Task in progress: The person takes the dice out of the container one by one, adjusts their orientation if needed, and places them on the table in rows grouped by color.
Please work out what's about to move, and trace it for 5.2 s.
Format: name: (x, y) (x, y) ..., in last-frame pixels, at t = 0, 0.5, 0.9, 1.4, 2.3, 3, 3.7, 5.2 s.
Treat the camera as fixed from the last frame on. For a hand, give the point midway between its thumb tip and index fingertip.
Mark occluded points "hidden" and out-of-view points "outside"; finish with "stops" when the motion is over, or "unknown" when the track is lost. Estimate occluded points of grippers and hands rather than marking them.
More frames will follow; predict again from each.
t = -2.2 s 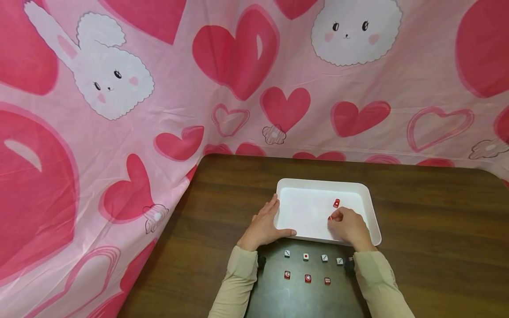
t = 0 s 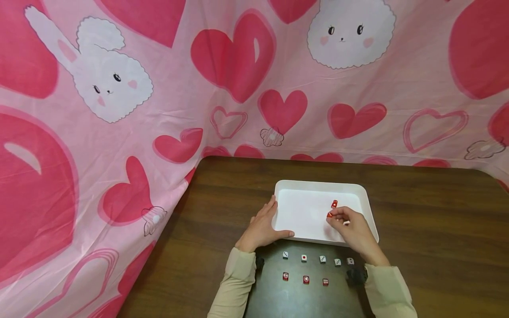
red die: (330, 215) (334, 217) (337, 221) (341, 226) (347, 236) (348, 248) (347, 260) (341, 281)
right hand: (330, 219) (334, 221) (338, 225) (342, 229) (347, 240) (347, 254) (348, 266) (342, 289)

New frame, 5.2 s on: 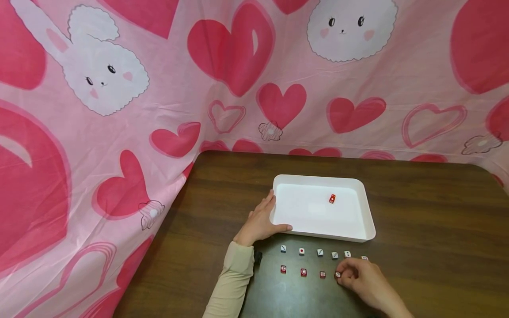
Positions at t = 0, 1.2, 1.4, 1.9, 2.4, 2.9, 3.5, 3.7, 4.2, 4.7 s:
right hand: (339, 283) (340, 285) (340, 285) (341, 284) (351, 257) (345, 222) (336, 211) (334, 209) (332, 208) (330, 210)

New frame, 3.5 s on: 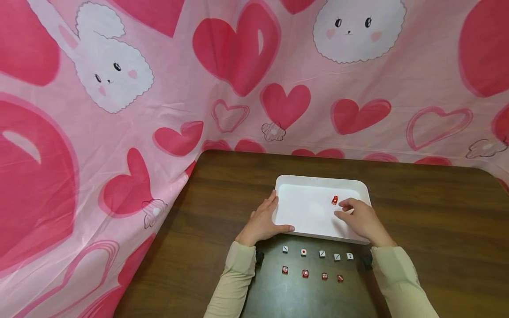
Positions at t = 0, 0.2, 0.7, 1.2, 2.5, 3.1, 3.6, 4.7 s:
red die: (334, 202) (334, 202) (334, 202) (333, 204) (332, 212) (332, 212) (334, 210) (338, 208)

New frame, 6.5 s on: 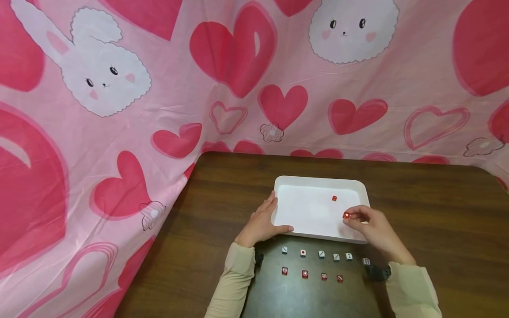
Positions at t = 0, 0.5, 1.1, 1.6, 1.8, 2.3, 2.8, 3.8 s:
red die: (346, 216) (351, 221) (355, 232) (357, 240) (356, 246) (357, 260) (354, 273) (352, 278)
right hand: (346, 219) (351, 225) (356, 237) (357, 246) (357, 252) (357, 265) (354, 279) (355, 285)

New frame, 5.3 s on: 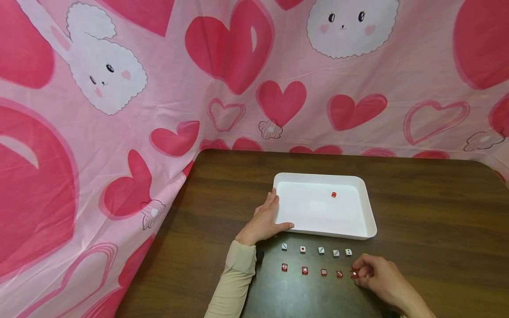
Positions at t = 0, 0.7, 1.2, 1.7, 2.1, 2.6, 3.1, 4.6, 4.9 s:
right hand: (357, 280) (367, 255) (367, 212) (357, 193) (344, 192) (341, 198) (340, 195) (336, 199) (336, 199)

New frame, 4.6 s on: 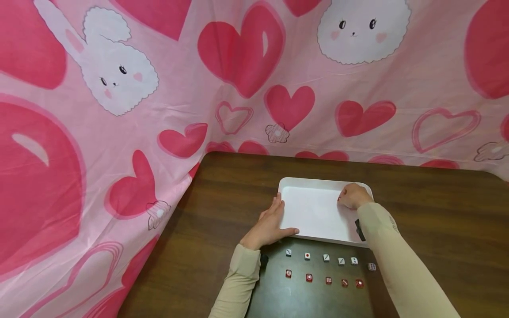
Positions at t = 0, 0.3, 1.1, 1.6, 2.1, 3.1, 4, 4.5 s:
red die: (340, 199) (341, 196) (345, 190) (347, 190) (347, 192) (357, 211) (369, 233) (375, 248)
right hand: (343, 204) (343, 204) (345, 195) (347, 194) (347, 197) (357, 216) (368, 237) (375, 254)

